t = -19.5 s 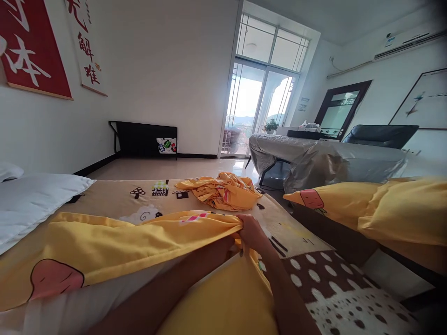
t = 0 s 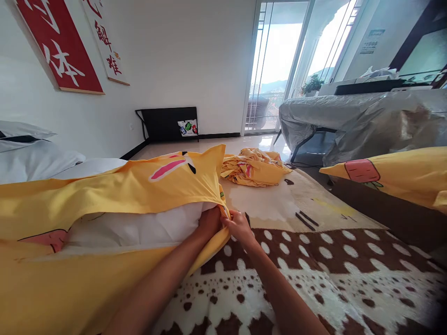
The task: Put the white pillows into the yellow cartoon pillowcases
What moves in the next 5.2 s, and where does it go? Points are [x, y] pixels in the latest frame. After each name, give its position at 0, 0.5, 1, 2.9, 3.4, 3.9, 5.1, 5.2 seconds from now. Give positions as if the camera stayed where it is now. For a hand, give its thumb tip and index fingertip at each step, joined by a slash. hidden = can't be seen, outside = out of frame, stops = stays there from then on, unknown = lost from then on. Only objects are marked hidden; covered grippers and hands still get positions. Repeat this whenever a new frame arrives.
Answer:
yellow cartoon pillowcase: [122, 195] [123, 198] [134, 217] [124, 167] [180, 219] [185, 190] stops
white pillow: [126, 231] [127, 233] [105, 210] [103, 131] [181, 181] [179, 163] [182, 161] [182, 162]
left hand: [223, 216]/[223, 217] [224, 215]/[226, 211] [198, 183]/[203, 187] unknown
right hand: [223, 219]/[226, 224] [224, 223]/[229, 230] [224, 215]/[225, 213] [293, 81]/[295, 86] [241, 226]/[243, 229] [235, 190]/[236, 189] [253, 183]/[251, 184] [253, 184]/[252, 184]

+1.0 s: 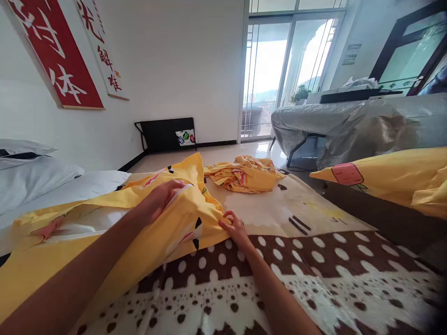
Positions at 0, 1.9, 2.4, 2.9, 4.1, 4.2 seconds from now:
yellow cartoon pillowcase: [129, 228] [120, 180] [174, 228] [178, 199] stops
white pillow: [101, 221] [102, 148] [175, 190] [173, 174] [176, 172] [176, 172]
right hand: [218, 222]/[219, 221] [264, 102]/[268, 105] [234, 232]/[236, 235] [225, 197]/[227, 197] [243, 190]/[242, 191] [243, 191]/[242, 191]

